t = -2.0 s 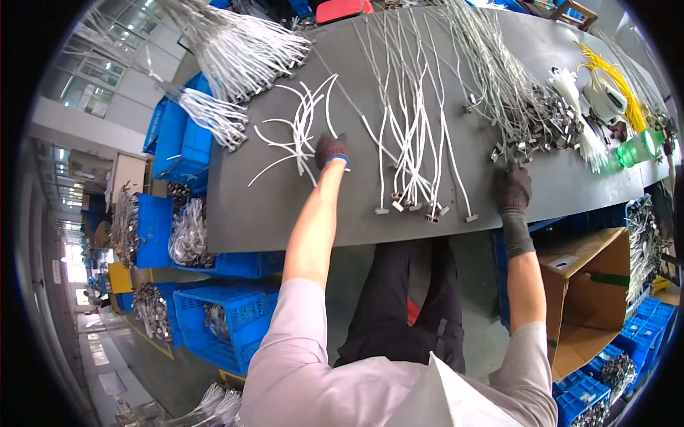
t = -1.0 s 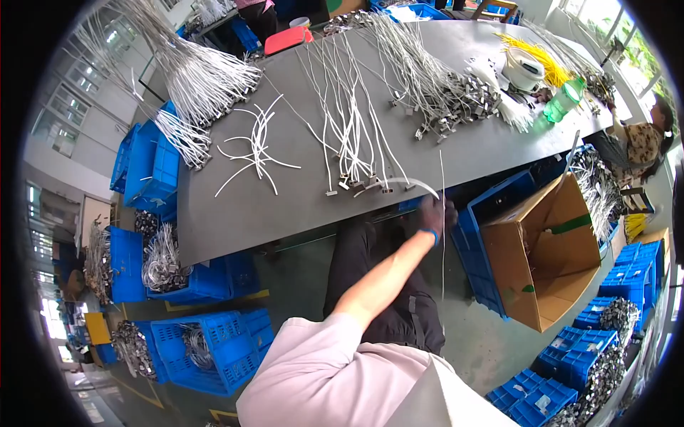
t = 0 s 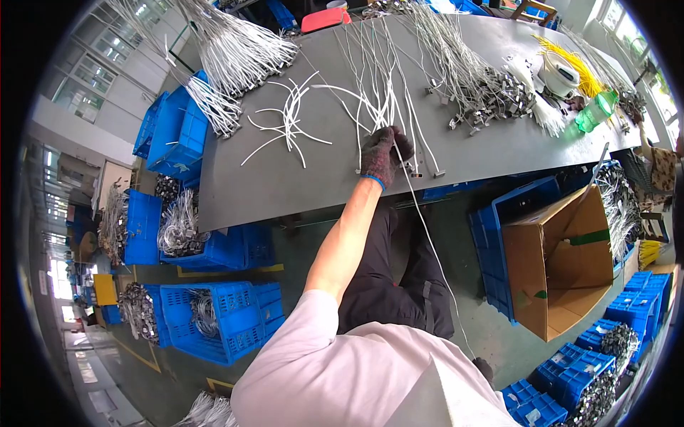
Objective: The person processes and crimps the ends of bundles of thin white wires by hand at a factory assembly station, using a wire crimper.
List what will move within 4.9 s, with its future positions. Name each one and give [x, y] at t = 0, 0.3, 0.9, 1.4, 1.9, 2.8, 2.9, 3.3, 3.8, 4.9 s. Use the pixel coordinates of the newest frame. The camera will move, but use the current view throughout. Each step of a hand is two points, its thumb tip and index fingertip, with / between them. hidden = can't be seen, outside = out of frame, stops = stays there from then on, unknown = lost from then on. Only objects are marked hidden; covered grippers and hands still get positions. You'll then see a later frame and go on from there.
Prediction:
thin wire with metal end clip: [436, 254] [437, 221] [423, 113] hidden hidden hidden hidden hidden hidden hidden
short white sleeve tube: [358, 96] [411, 139] [428, 140] hidden hidden hidden hidden hidden hidden hidden
thin wire with metal end clip: hidden hidden hidden [451, 86] [456, 100] [484, 206] [485, 228] [473, 192] [484, 252] [469, 242]
short white sleeve tube: [307, 136] [307, 136] [307, 136] [307, 136] [291, 129] [442, 113] [441, 98] [456, 120] [450, 145] [396, 57]
left hand: [389, 133]/[396, 134] [433, 198]/[433, 202] [441, 190]/[440, 193] [335, 138]/[324, 147] [327, 149]/[324, 155] [475, 151]/[476, 153] [468, 134]/[471, 138] [460, 174]/[459, 175] [481, 175]/[485, 176] [442, 108]/[443, 113]
right hand: [473, 366]/[474, 365] [465, 309]/[466, 307] [447, 187]/[441, 185] [451, 118]/[461, 128] [472, 157]/[471, 151] [480, 306]/[480, 307] [474, 337]/[474, 338] [473, 287]/[474, 284] [460, 357]/[460, 354] [457, 381]/[457, 376]

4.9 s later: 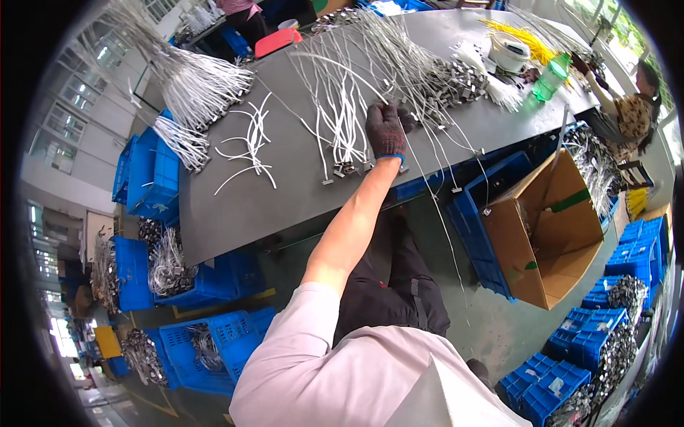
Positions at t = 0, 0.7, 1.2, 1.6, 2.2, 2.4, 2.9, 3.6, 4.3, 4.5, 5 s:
thin wire with metal end clip: [446, 230] [426, 204] [398, 155] [373, 133] hidden hidden hidden hidden hidden hidden hidden
short white sleeve tube: [340, 66] [398, 130] [391, 134] [383, 151] hidden hidden hidden hidden hidden hidden hidden
thin wire with metal end clip: hidden [440, 148] [440, 148] [440, 148] [440, 148] [432, 150] [444, 242] [439, 220] [408, 167] [396, 156] [379, 117]
short white sleeve tube: hidden hidden [262, 164] [262, 164] [262, 164] [261, 162] [378, 163] [334, 95] [391, 133] [383, 134] [386, 129]
left hand: [392, 106]/[395, 111] [420, 168]/[423, 175] [408, 179]/[411, 186] [414, 194]/[418, 191] [280, 186]/[270, 192] [279, 188]/[273, 192] [416, 195]/[414, 194] [390, 129]/[391, 129] [415, 171]/[420, 179] [411, 169]/[414, 175] [427, 194]/[429, 192]
right hand: [468, 368]/[467, 364] [453, 291]/[452, 288] [424, 254]/[424, 232] [434, 185]/[405, 189] [429, 192]/[432, 193] [437, 221]/[436, 221] [465, 345]/[465, 345] [473, 353]/[473, 350] [420, 232]/[419, 238] [438, 218]/[428, 229] [419, 213]/[432, 180]

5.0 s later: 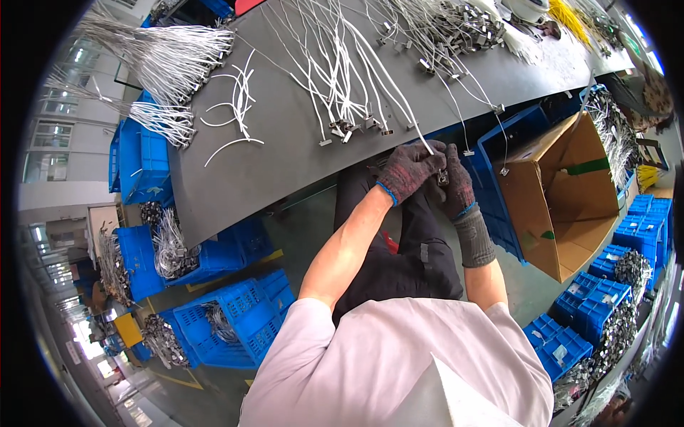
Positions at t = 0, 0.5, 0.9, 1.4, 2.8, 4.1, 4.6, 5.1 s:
thin wire with metal end clip: [383, 69] [369, 72] [362, 70] [329, 68] hidden hidden hidden hidden
short white sleeve tube: [393, 85] [377, 87] [371, 89] [335, 87] hidden hidden hidden hidden
thin wire with metal end clip: [451, 96] [451, 96] [451, 96] [451, 96] [452, 200] [431, 208] [422, 203] [431, 206]
short white sleeve tube: [232, 143] [232, 143] [232, 143] [232, 143] [384, 64] [289, 44] [285, 42] [299, 60]
left hand: [443, 159]/[444, 155] [418, 145]/[419, 152] [397, 125]/[404, 136] [337, 122]/[338, 125] [415, 82]/[418, 88] [353, 72]/[356, 75] [337, 72]/[343, 76] [348, 83]/[352, 86]
right hand: [434, 179]/[448, 141] [411, 167]/[420, 137] [403, 160]/[405, 132] [449, 146]/[459, 141] [485, 338]/[485, 336] [493, 320]/[492, 315] stops

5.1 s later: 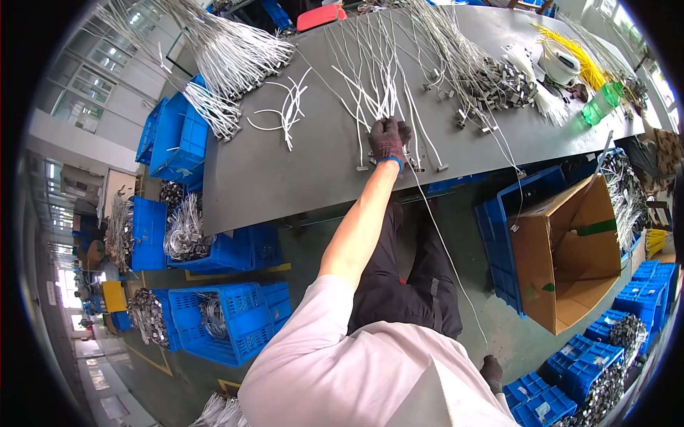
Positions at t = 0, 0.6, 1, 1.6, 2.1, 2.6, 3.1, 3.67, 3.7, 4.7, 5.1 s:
thin wire with metal end clip: [445, 246] [444, 242] [452, 241] [415, 255] [443, 214] [465, 176] [438, 150] [432, 162] [434, 162] [422, 129] hidden
short white sleeve tube: [358, 89] [357, 75] [404, 57] [340, 101] [400, 69] [469, 110] [439, 150] [385, 93] [388, 96] [439, 138] hidden
left hand: [393, 118]/[396, 122] [395, 108]/[397, 111] [440, 171]/[441, 173] [387, 135]/[391, 138] [429, 126]/[431, 130] [475, 210]/[476, 208] [461, 206]/[461, 212] [427, 146]/[429, 148] [425, 142]/[428, 146] [438, 182]/[440, 183] [320, 140]/[306, 139]
right hand: [487, 363]/[486, 360] [485, 361]/[485, 358] [482, 350]/[481, 345] [483, 347]/[482, 342] [468, 316]/[471, 306] [469, 253]/[469, 245] [466, 253]/[467, 247] [468, 256]/[470, 249] [467, 259]/[467, 254] [458, 185]/[438, 187] [506, 222]/[517, 220]

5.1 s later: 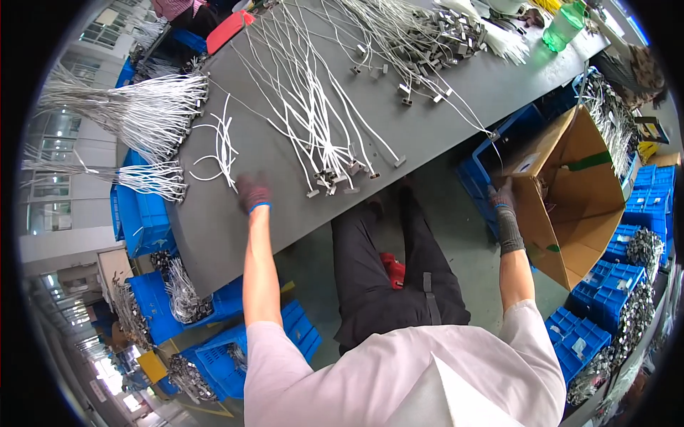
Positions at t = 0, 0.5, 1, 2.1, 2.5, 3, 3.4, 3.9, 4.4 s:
thin wire with metal end clip: [470, 112] [458, 114] [457, 118] [435, 228] [429, 233] [355, 121] hidden hidden hidden
short white sleeve tube: [221, 160] [222, 164] [237, 168] [270, 98] [335, 110] [373, 154] hidden hidden hidden
thin wire with metal end clip: hidden hidden hidden [457, 108] [457, 108] [457, 108] [457, 108] [468, 113] [443, 158]
short white sleeve tube: hidden hidden hidden [267, 126] [267, 126] [267, 126] [267, 126] [278, 128] [229, 189]
left hand: [263, 173]/[249, 176] [238, 198]/[234, 199] [255, 200]/[255, 201] [348, 115]/[352, 118] [387, 157]/[392, 159] [422, 208]/[425, 203] [280, 141]/[276, 133] [254, 155]/[251, 154] [248, 220]/[251, 207]
right hand: [490, 186]/[502, 179] [468, 203]/[473, 198] [491, 207]/[494, 208] [495, 340]/[496, 339] [487, 323]/[490, 325] [442, 183]/[414, 189] [474, 187]/[490, 166] [473, 199]/[475, 193] [489, 290]/[491, 284]

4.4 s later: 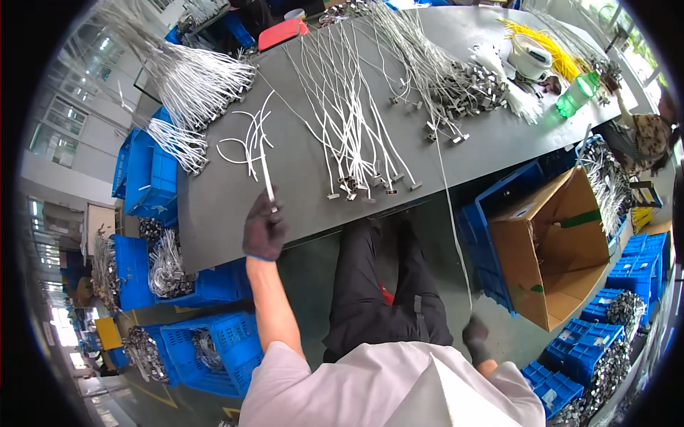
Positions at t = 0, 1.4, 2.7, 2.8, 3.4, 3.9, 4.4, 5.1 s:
thin wire with metal end clip: [448, 197] [435, 249] [382, 134] [372, 122] hidden hidden hidden hidden
short white sleeve tube: [265, 165] [302, 107] [389, 164] [377, 149] hidden hidden hidden hidden
bundle of white sleeved wires: [351, 133] [351, 133] [351, 133] [351, 133] [349, 126] [374, 146] [424, 207] [294, 104]
left hand: [273, 198]/[278, 189] [368, 143]/[369, 144] [406, 214]/[404, 209] [392, 198]/[387, 198] [353, 165]/[351, 167] [396, 186]/[395, 186] [390, 114]/[390, 124] outside
right hand: [470, 325]/[473, 320] [468, 376]/[472, 372] [402, 222]/[409, 197] [407, 196]/[402, 191] [347, 145]/[367, 148] [389, 183]/[401, 176] [449, 272]/[448, 261] [336, 163]/[354, 120]

